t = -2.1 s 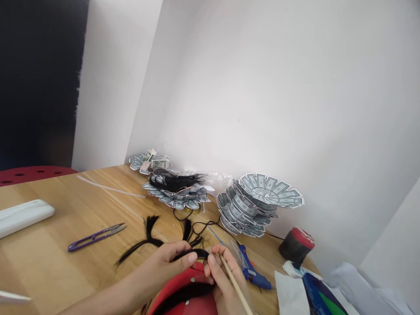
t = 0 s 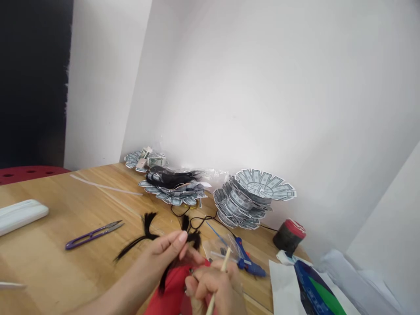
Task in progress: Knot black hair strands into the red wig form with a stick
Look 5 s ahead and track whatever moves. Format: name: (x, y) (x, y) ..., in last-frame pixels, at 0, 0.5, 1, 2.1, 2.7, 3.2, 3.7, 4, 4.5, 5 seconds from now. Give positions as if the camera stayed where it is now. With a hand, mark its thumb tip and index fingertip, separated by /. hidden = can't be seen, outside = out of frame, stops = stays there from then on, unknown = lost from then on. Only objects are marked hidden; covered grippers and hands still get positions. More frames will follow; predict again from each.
wooden stick: (284, 290) (252, 290) (210, 293) (283, 275) (247, 286) (230, 290) (209, 296) (195, 300) (235, 300) (267, 290)
bundle of long black hair: (176, 256) (195, 264) (188, 264) (171, 207) (127, 187) (197, 264) (189, 262) (186, 271) (191, 261) (174, 211)
left hand: (195, 232)/(181, 258) (198, 260)/(176, 286) (198, 259)/(176, 283) (167, 198)/(151, 214) (147, 180)/(144, 197) (201, 248)/(185, 275) (188, 248)/(170, 272) (191, 254)/(181, 277) (195, 247)/(177, 274) (168, 204)/(151, 221)

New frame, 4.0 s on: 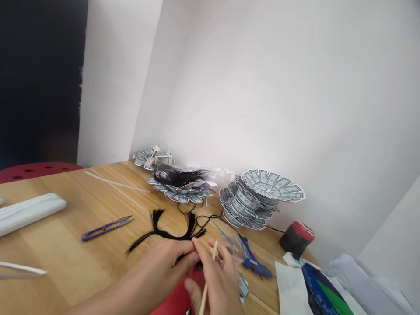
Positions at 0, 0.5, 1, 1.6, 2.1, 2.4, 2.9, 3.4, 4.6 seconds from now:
wooden stick: (205, 293) (245, 296) (277, 288) (281, 274) (235, 293) (225, 300) (256, 297) (217, 299) (219, 299)
bundle of long black hair: (196, 266) (201, 257) (184, 208) (172, 194) (154, 215) (210, 260) (199, 256) (199, 266) (200, 260)
left hand: (200, 250)/(191, 271) (206, 242)/(189, 267) (180, 200)/(163, 216) (159, 191)/(157, 196) (174, 188)/(170, 203) (213, 248)/(201, 275) (196, 243)/(183, 268) (201, 250)/(193, 274) (207, 247)/(201, 275)
right hand: (196, 270)/(199, 240) (218, 260)/(215, 282) (242, 243)/(242, 267) (248, 239)/(249, 253) (225, 249)/(224, 264) (208, 265)/(205, 272) (243, 256)/(241, 260) (199, 268)/(195, 277) (191, 269)/(194, 249)

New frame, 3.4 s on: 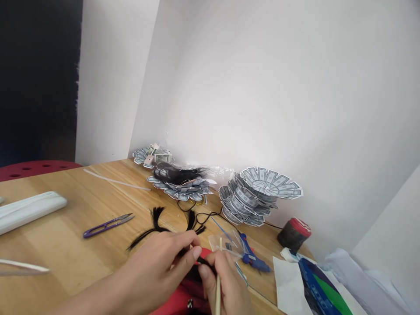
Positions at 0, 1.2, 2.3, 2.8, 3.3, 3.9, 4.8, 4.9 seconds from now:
wooden stick: (218, 292) (220, 292) (227, 289) (222, 293) (220, 295) (228, 291) (223, 301) (223, 300)
bundle of long black hair: (199, 262) (201, 255) (204, 260) (200, 263) (203, 270) (196, 246) (204, 263) (205, 264)
left hand: (202, 246)/(194, 269) (207, 242)/(202, 270) (211, 249)/(208, 266) (199, 236)/(206, 224) (197, 266)/(197, 280) (195, 234)/(175, 255) unknown
right hand: (200, 263)/(196, 272) (192, 264)/(195, 245) (211, 259)/(206, 259) (210, 265)/(202, 263) (207, 268)/(201, 253) (209, 262)/(202, 268) (202, 282)/(195, 273) (203, 279)/(196, 271)

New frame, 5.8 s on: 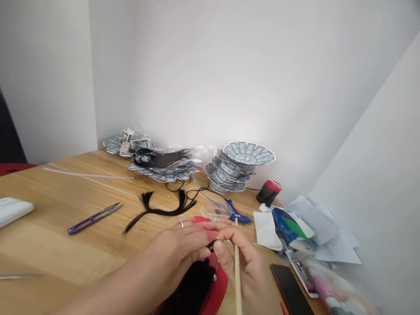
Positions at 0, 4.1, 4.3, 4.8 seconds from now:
wooden stick: (238, 277) (274, 270) (268, 266) (267, 265)
bundle of long black hair: (210, 249) hidden (205, 266) (204, 267)
right hand: (215, 238)/(209, 251) (230, 246)/(225, 266) (230, 247)/(225, 266) (234, 247)/(227, 263)

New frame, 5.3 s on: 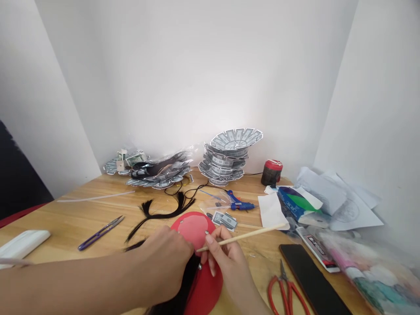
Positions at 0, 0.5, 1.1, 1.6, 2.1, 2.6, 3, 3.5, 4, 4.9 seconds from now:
wooden stick: (242, 236) (237, 234) (242, 239) (255, 264) (248, 248) (247, 247) (245, 246) (245, 246) (244, 244) (241, 234)
bundle of long black hair: (192, 260) (184, 257) (183, 243) (184, 242) (181, 238) (180, 242) (179, 247) (184, 265) (181, 265) (181, 245)
left hand: (174, 261)/(174, 279) (161, 265)/(170, 281) (187, 235)/(189, 261) (184, 236)/(185, 264) (185, 231)/(190, 256) unknown
right hand: (207, 231)/(209, 247) (209, 229)/(210, 247) (209, 232)/(209, 248) (206, 244)/(203, 259) (210, 238)/(210, 256) (208, 237)/(208, 254) (206, 236)/(206, 253) (206, 236)/(206, 253) (205, 237)/(205, 254) (206, 230)/(210, 255)

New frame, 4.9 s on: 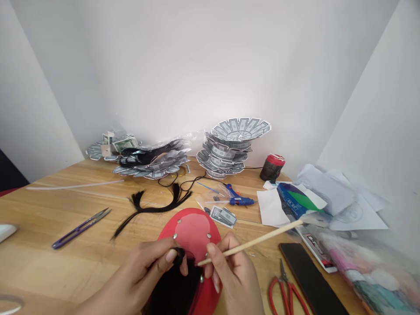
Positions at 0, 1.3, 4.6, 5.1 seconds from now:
wooden stick: (251, 242) (324, 236) (275, 273) (262, 256)
bundle of long black hair: (178, 255) (137, 264) (183, 277) hidden
left hand: (180, 252)/(185, 276) (180, 295)/(184, 302) (168, 269)/(182, 289) unknown
right hand: (210, 238)/(212, 264) (272, 208)/(272, 220) (207, 258)/(206, 269) (205, 251)/(209, 263)

